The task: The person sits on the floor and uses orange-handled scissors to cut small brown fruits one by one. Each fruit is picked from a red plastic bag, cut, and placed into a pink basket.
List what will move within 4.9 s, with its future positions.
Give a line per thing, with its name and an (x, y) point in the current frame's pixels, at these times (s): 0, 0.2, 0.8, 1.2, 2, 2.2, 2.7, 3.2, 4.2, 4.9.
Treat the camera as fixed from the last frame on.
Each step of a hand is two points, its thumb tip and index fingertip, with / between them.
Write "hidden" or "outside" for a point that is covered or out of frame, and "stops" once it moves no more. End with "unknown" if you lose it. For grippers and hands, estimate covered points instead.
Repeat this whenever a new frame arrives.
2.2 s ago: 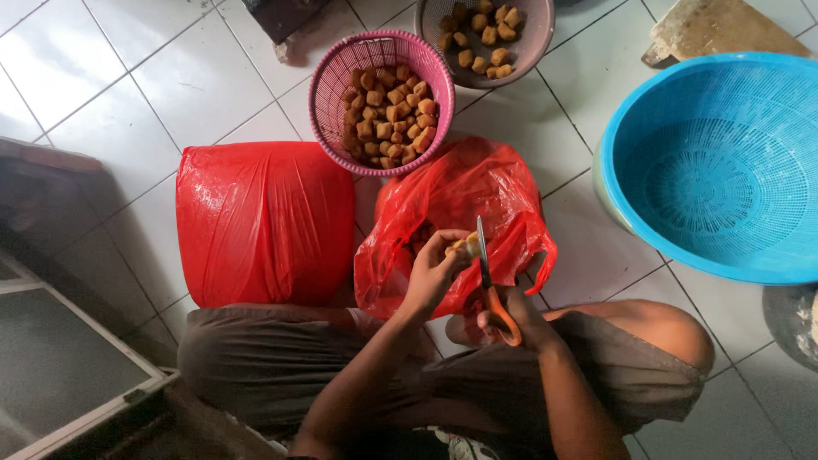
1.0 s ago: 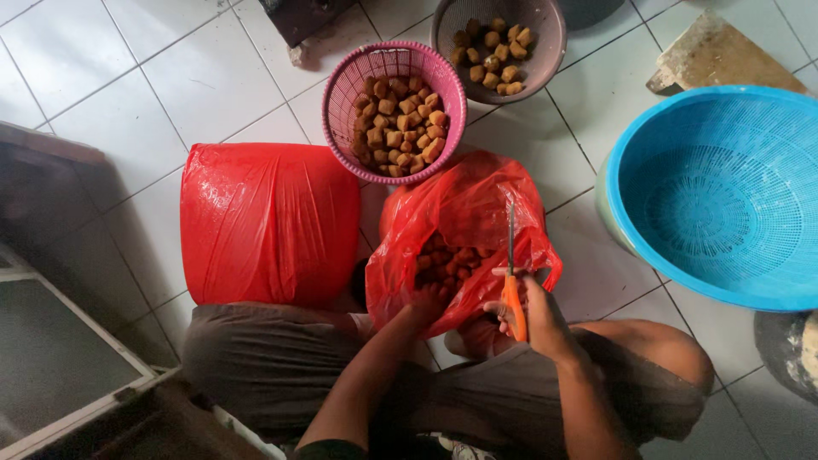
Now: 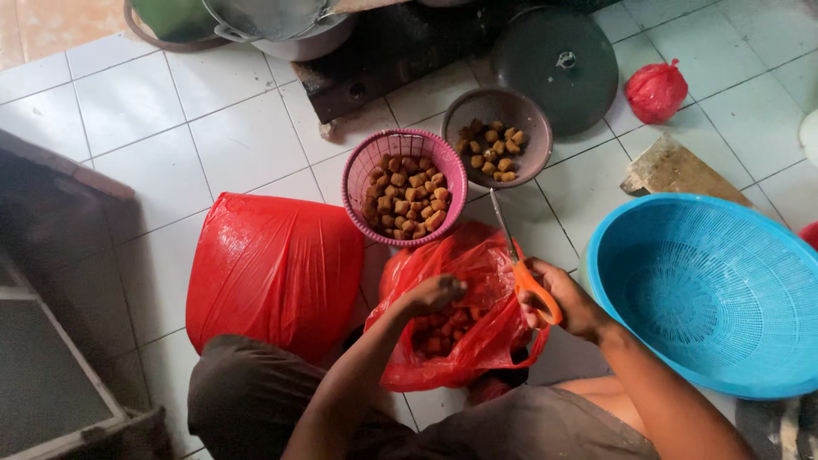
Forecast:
orange-handled scissors: (519, 263) (518, 274) (521, 298) (524, 286) (516, 303) (540, 281) (547, 283) (546, 289) (520, 296) (520, 281)
small brown fruit: (458, 286) (460, 225) (483, 241) (416, 176) hidden hidden hidden hidden hidden hidden
small brown fruit: hidden hidden hidden hidden (479, 250) (473, 270) (434, 178) hidden hidden hidden
small brown fruit: hidden hidden hidden hidden hidden hidden hidden hidden (463, 251) (457, 211)
left hand: (459, 275)/(464, 283) (453, 223)/(462, 224) (480, 248)/(487, 248) (422, 208)/(417, 191) (484, 257)/(483, 227) (471, 268)/(472, 258) (431, 180)/(427, 176) (447, 336)/(442, 326) (464, 256)/(470, 260) (436, 218)/(459, 222)
right hand: (525, 283)/(503, 273) (542, 304)/(492, 286) (559, 331)/(491, 317) (530, 306)/(505, 304) (532, 318)/(496, 318) (542, 305)/(522, 301) (553, 299)/(529, 297) (549, 305)/(527, 303) (525, 323)/(494, 313) (520, 310)/(503, 305)

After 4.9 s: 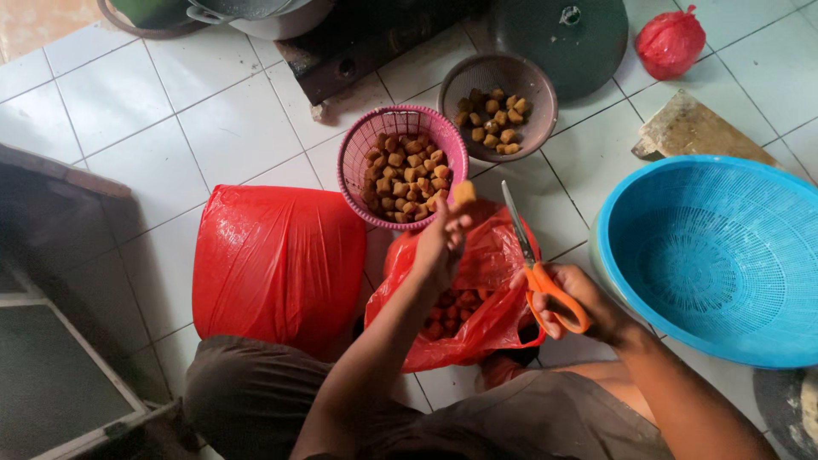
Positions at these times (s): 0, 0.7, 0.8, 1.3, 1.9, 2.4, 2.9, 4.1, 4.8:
orange-handled scissors: (532, 264) (536, 256) (525, 278) (524, 291) (514, 292) (518, 290) (522, 285) (529, 278) (530, 279)
small brown fruit: hidden (492, 225) (476, 203) (497, 224) (472, 212) (494, 246) (443, 240) hidden hidden
left hand: (441, 202)/(465, 204) (483, 222)/(493, 224) (461, 210)/(471, 206) (482, 226)/(485, 228) (463, 215)/(469, 207) (492, 249)/(495, 245) (435, 235)/(444, 233) (450, 339)/(456, 320) (458, 318)/(458, 309)
right hand: (533, 295)/(515, 290) (522, 292)/(510, 277) (549, 314)/(500, 298) (551, 318)/(515, 326) (540, 338)/(526, 331) (519, 311)/(522, 316) (522, 318)/(506, 308) (533, 295)/(513, 299) (530, 297)/(511, 298)

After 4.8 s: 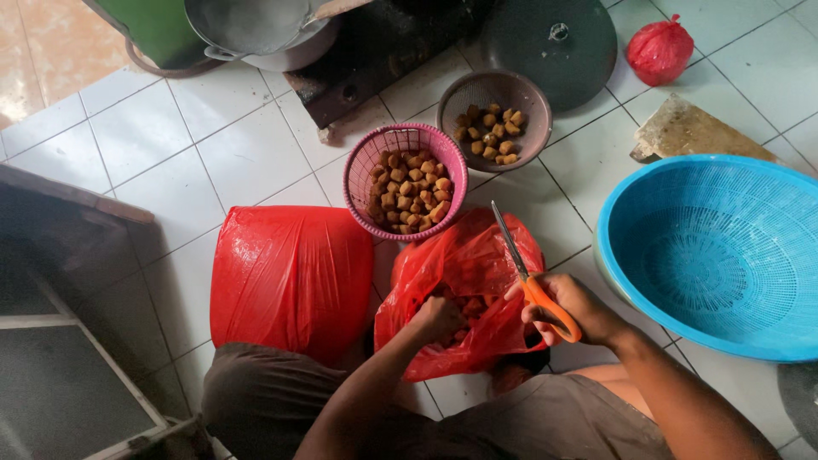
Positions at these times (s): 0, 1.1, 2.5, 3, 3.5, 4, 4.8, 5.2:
orange-handled scissors: (527, 279) (528, 278) (540, 288) (542, 289) (542, 289) (518, 306) (534, 309) (551, 288)
small brown fruit: hidden (444, 243) (454, 229) hidden hidden hidden hidden hidden
small brown fruit: hidden hidden hidden hidden hidden (467, 219) (503, 263) hidden
left hand: (464, 325)/(464, 316) (446, 229)/(458, 215) (456, 231)/(460, 227) (484, 314)/(486, 284) (486, 307)/(478, 295) (458, 234)/(469, 217) (508, 270)/(512, 259) (461, 270)/(465, 266)
right hand: (527, 296)/(510, 298) (529, 299)/(516, 304) (539, 320)/(525, 314) (540, 332)/(525, 313) (540, 325)/(524, 311) (562, 345)/(530, 351) (541, 328)/(526, 328) (551, 334)/(530, 312)

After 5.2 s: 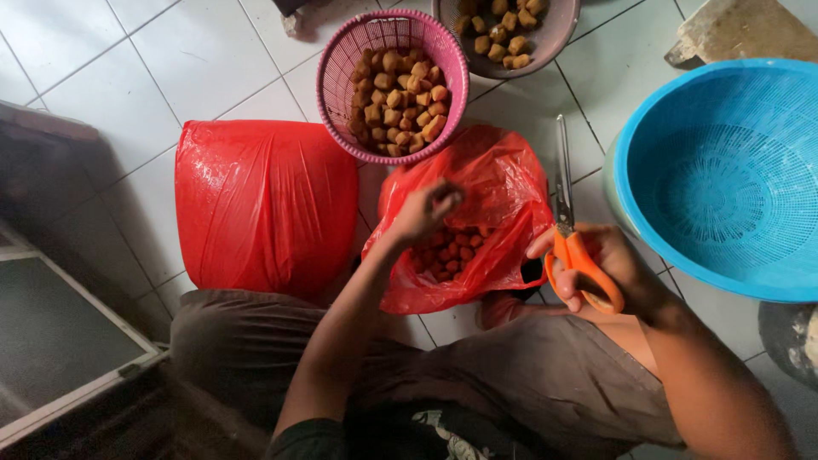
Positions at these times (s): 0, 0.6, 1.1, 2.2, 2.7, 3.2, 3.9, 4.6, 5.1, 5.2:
orange-handled scissors: (565, 230) (550, 228) (548, 221) (538, 261) (535, 254) (540, 225) (566, 211) (547, 216) stops
left hand: (458, 199)/(462, 193) (432, 270)/(435, 245) (438, 267)/(436, 252) (477, 160)/(496, 155) (470, 164)/(483, 159) (483, 175)/(491, 172) (464, 249)/(463, 227) (458, 278)/(454, 244) (467, 268)/(460, 256) (467, 270)/(469, 259)
right hand: (559, 282)/(537, 256) (543, 273)/(524, 254) (540, 266)/(525, 245) (597, 316)/(514, 289) (558, 305)/(527, 291) (538, 263)/(522, 252) (556, 264)/(535, 245) (537, 261)/(520, 242) stops

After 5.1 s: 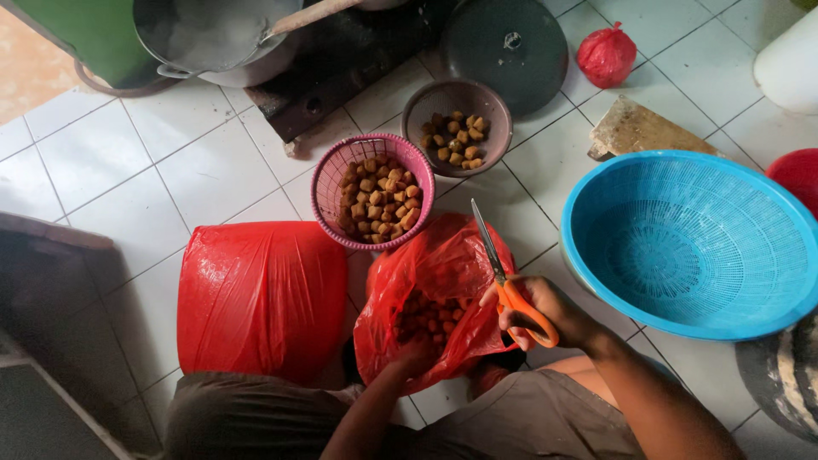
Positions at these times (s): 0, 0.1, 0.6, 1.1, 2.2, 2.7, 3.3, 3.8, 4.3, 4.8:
orange-handled scissors: (501, 277) (501, 278) (506, 288) (504, 318) (489, 313) (484, 308) (508, 285) (504, 293) (497, 292) (488, 287)
small brown fruit: hidden hidden (448, 239) (451, 256) hidden hidden hidden hidden hidden hidden
small brown fruit: hidden hidden (439, 260) (426, 268) (420, 231) (452, 271) hidden hidden hidden hidden
left hand: (450, 345)/(443, 334) (450, 345)/(452, 336) (440, 245)/(460, 234) (457, 266)/(465, 247) (404, 233)/(418, 218) (461, 282)/(458, 256) (443, 287)/(443, 285) (457, 344)/(465, 318) (450, 353)/(448, 337) (445, 377)/(442, 375)
right hand: (497, 318)/(485, 304) (498, 318)/(485, 304) (520, 321)/(486, 313) (555, 345)/(487, 349) (528, 348)/(475, 343) (489, 325)/(482, 331) (510, 313)/(496, 309) (503, 333)/(488, 317) (494, 331)/(485, 318) (491, 297)/(479, 309)

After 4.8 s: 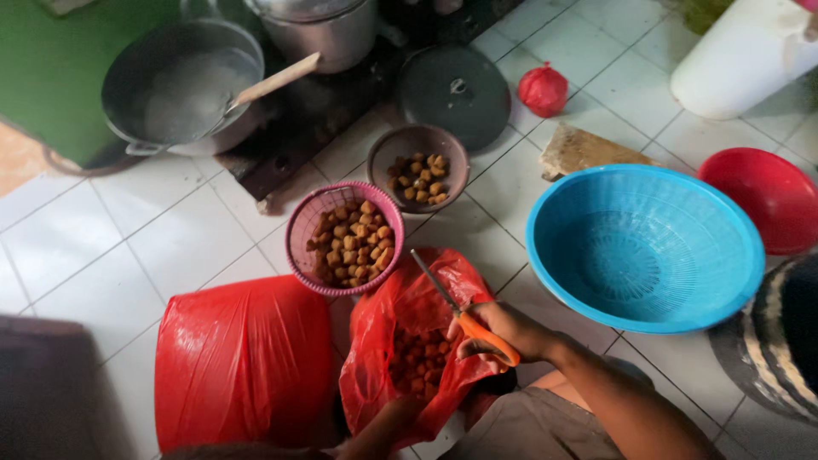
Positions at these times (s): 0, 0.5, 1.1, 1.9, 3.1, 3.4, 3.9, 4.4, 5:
orange-handled scissors: (460, 314) (455, 321) (476, 285) (466, 334) (460, 327) (460, 325) (474, 294) (464, 323) (463, 319)
small brown fruit: hidden hidden (451, 307) (403, 262) hidden hidden hidden hidden hidden
small brown fruit: hidden hidden hidden hidden (402, 263) (435, 299) hidden hidden hidden
small brown fruit: hidden hidden hidden hidden hidden hidden hidden (399, 264) (426, 287)
left hand: (438, 415)/(436, 413) (433, 348)/(433, 358) (450, 315)/(455, 320) (396, 270)/(408, 266) (398, 270)/(398, 244) (432, 302)/(433, 293) (460, 291)/(467, 278) (394, 274)/(402, 270) (422, 290)/(427, 290)
right hand: (464, 324)/(455, 338) (457, 346)/(454, 342) (463, 312)/(466, 304) (514, 367)/(448, 367) (495, 358)/(456, 364) (489, 357)/(474, 364) (471, 325)/(468, 319) (492, 362)/(452, 352) (474, 360)/(461, 347)

